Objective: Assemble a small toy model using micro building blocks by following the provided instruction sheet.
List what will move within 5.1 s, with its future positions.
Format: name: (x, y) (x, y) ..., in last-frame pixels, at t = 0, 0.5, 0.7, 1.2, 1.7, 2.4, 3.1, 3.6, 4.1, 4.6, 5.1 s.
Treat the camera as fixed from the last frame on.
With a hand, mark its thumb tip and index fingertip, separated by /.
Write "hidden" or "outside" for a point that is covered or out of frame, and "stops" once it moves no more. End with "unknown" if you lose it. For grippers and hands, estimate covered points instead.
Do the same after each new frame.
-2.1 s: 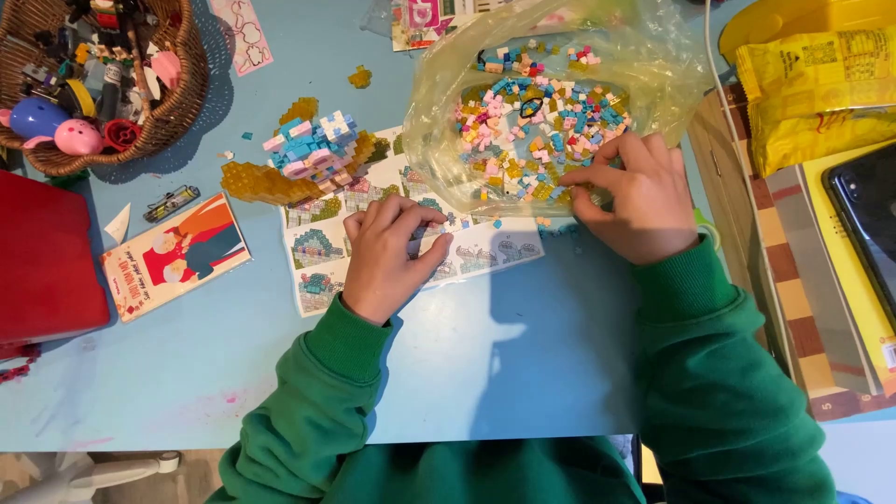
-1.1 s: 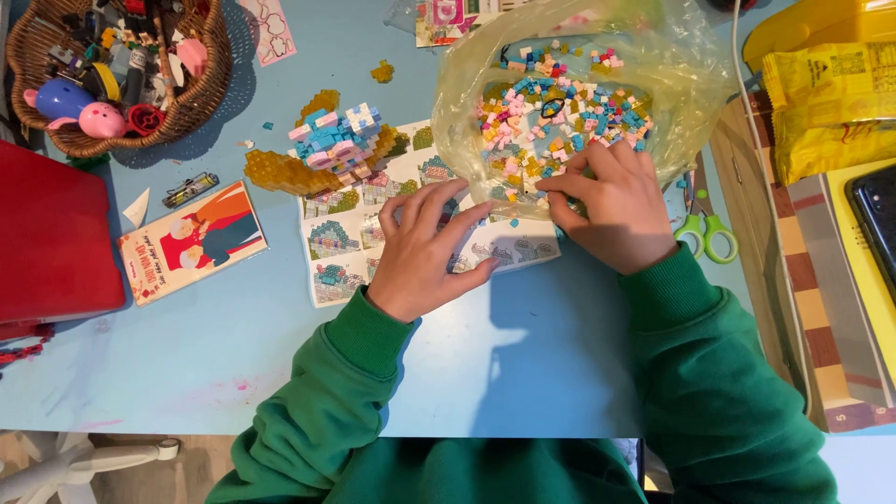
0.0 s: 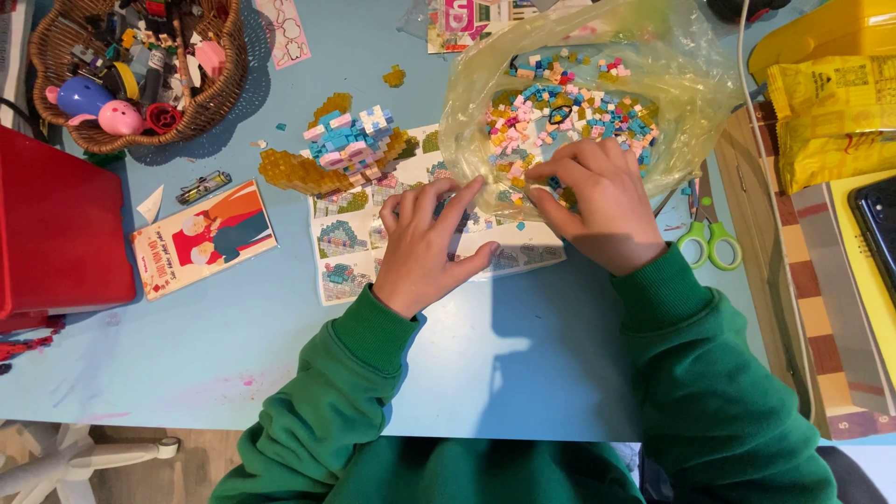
yellow plastic bag of micro blocks: (585, 112) (585, 112) (594, 101) (589, 102) (585, 95) (602, 82) (577, 108) (574, 104) (588, 89) stops
tiny blue block: hidden hidden hidden hidden hidden hidden hidden hidden (568, 114) (581, 123) (544, 139)
left hand: (492, 244)/(479, 183) (491, 235)/(468, 180) (489, 233)/(471, 183) (488, 231)/(473, 189) (479, 182)/(510, 127) (486, 153)/(499, 140) (510, 149)/(519, 138) (522, 147)/(529, 119) (566, 120)/(571, 83) (575, 123)/(585, 100) (539, 147)/(542, 134)
right hand: (537, 190)/(530, 178) (536, 158)/(538, 146) (550, 145)/(545, 123) (494, 166)/(501, 161) (525, 125)/(501, 118) (568, 109)/(568, 81) (593, 106)/(587, 104) (562, 55)/(563, 51) (580, 114)/(559, 120) (600, 130)/(575, 126) (646, 114)/(647, 100)

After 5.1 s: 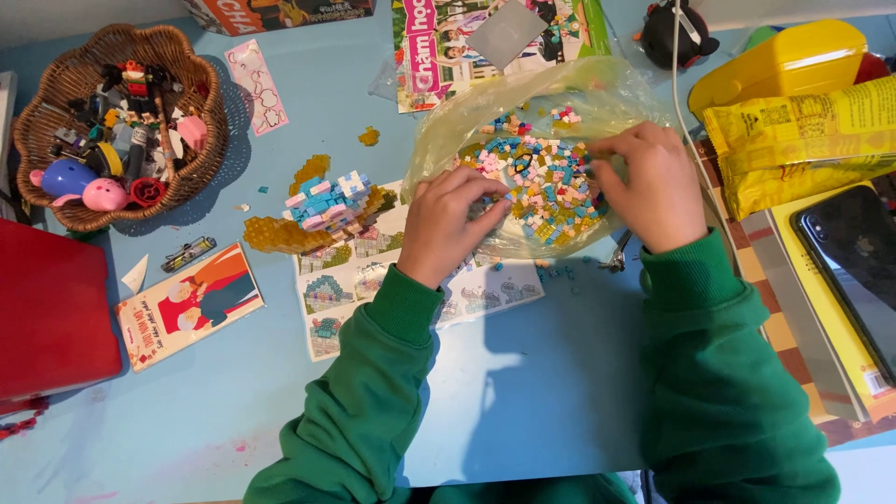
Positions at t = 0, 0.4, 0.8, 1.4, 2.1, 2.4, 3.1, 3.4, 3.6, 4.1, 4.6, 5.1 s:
tiny blue block: (507, 197) (508, 200) (503, 202) (502, 204) (499, 203) (497, 201) hidden hidden hidden hidden (499, 205) (526, 223)
tiny white block: hidden hidden hidden hidden hidden hidden hidden hidden hidden (551, 181) (570, 194) (528, 220)
left hand: (503, 205)/(505, 193) (501, 207)/(505, 197) (497, 209)/(504, 199) (496, 210)/(503, 201) (491, 211)/(501, 202) (493, 212)/(496, 197) (491, 212)/(497, 202) (492, 215)/(497, 204) (493, 215)/(498, 204) (491, 214)/(498, 203) (493, 213)/(500, 201) (519, 232)/(539, 196)
right hand: (598, 165)/(598, 152) (582, 150)/(581, 144) (589, 156)/(583, 148) (571, 148)/(576, 147) (573, 192)/(568, 175) (557, 203)/(556, 193) (559, 158)/(550, 157) (541, 154)/(543, 150) (530, 155)/(533, 152) (545, 188)/(547, 176) (576, 195)/(581, 180) (535, 223)/(520, 208)

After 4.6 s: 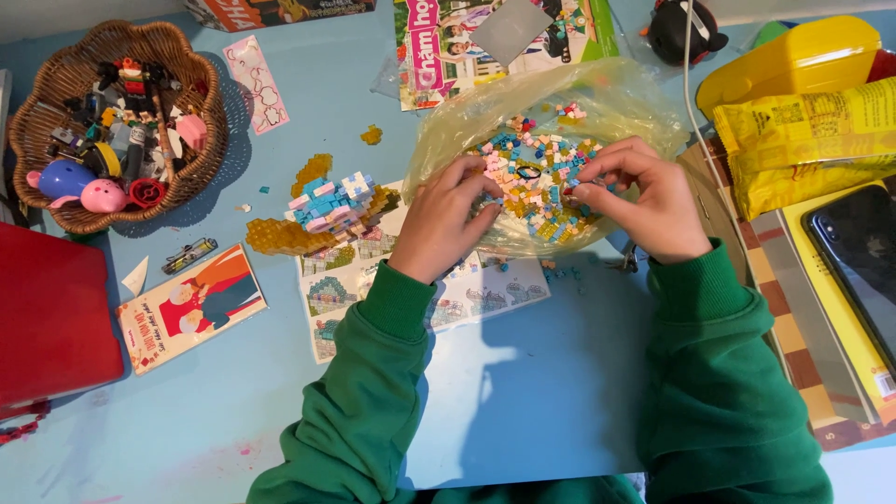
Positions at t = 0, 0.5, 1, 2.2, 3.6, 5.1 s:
tiny blue block: (500, 200) (527, 219) hidden hidden hidden hidden
tiny white block: (571, 189) (529, 216) hidden hidden hidden hidden
left hand: (493, 209)/(500, 196) (521, 228)/(540, 192) (449, 253)/(450, 250) (457, 293)/(450, 258) (463, 289)/(454, 264) (467, 285)/(457, 264)
right hand: (577, 190)/(582, 175) (536, 218)/(521, 203) (462, 253)/(461, 241) (496, 265)/(491, 254) (469, 267)/(481, 268) (472, 260)/(490, 268)

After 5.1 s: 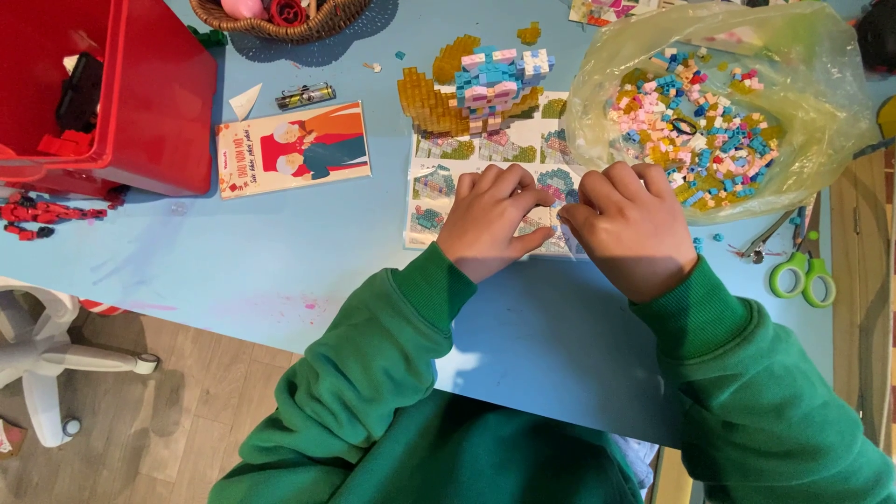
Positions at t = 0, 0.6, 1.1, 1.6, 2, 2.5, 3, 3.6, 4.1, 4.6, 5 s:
tiny blue block: hidden hidden hidden hidden hidden (570, 191) (570, 185) (571, 184) (570, 187) (497, 183) hidden
left hand: (548, 230)/(545, 207) (549, 231)/(546, 209) (548, 233)/(544, 212) (547, 233)/(543, 212) (550, 231)/(547, 205) (556, 218)/(568, 179) (562, 209)/(570, 172) (564, 204)/(571, 172) (564, 213)/(570, 174) (496, 213)/(497, 163) (426, 204)/(442, 192)
right hand: (568, 205)/(584, 219) (569, 204)/(587, 222) (568, 206)/(590, 224) (552, 211)/(577, 228) (566, 227)/(574, 223) (578, 204)/(583, 188) (577, 195)/(587, 185) (579, 192)/(587, 185) (577, 200)/(582, 193) (568, 200)/(563, 196) (548, 210)/(545, 205)

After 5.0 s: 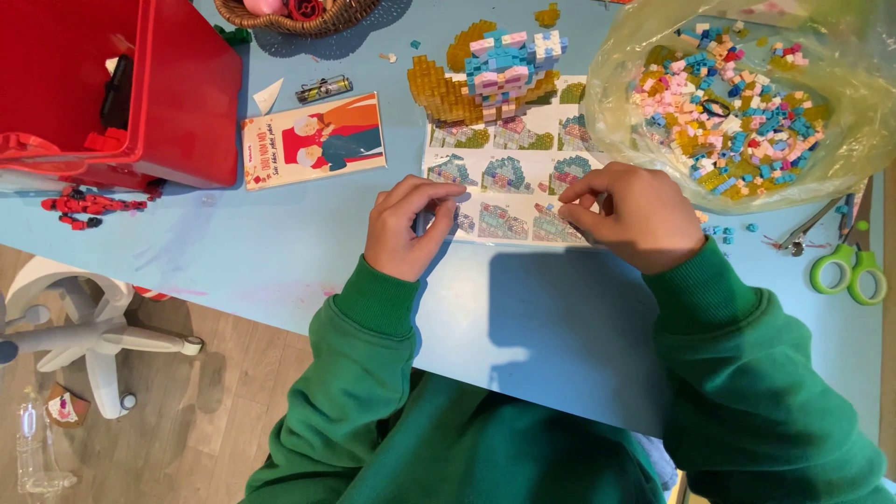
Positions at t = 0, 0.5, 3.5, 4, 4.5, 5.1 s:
left hand: (446, 201)/(462, 189) (432, 201)/(450, 190) (425, 205)/(436, 192) (425, 200)/(441, 191) (506, 183)/(519, 172) (632, 153)/(650, 136)
right hand: (574, 206)/(570, 201) (580, 225)/(578, 213) unknown

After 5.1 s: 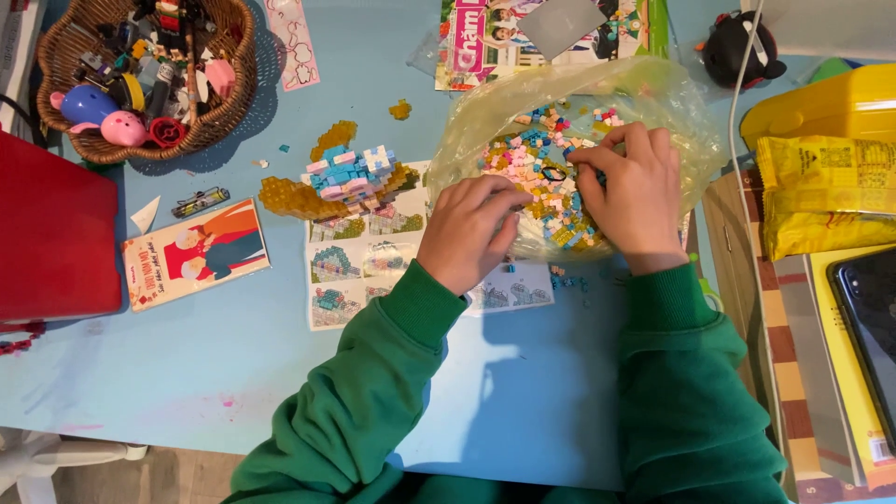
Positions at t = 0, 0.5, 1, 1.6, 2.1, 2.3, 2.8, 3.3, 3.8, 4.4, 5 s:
yellow plastic bag of micro blocks: (574, 157) (574, 157) (574, 157) (574, 157) (574, 157) (574, 157) (574, 157) (574, 157) (585, 147) (592, 153) (592, 153)
left hand: (513, 217)/(525, 201) (502, 219)/(517, 199) (504, 229)/(519, 199) (512, 234)/(525, 213) (513, 235)/(523, 218) (535, 223)/(543, 207) (537, 217)/(541, 206) (527, 222)/(522, 219) (528, 227)/(524, 224) (526, 232)/(533, 186) (528, 223)/(524, 166)
right hand: (585, 166)/(577, 162) (590, 174)/(581, 167) (597, 211)/(587, 202) (554, 230)/(556, 218) (548, 225)/(557, 223) (558, 215)/(556, 209) (559, 214)/(552, 206) (622, 195)/(624, 191) (650, 195)/(675, 150) (628, 176)/(613, 163) (645, 184)/(621, 188)

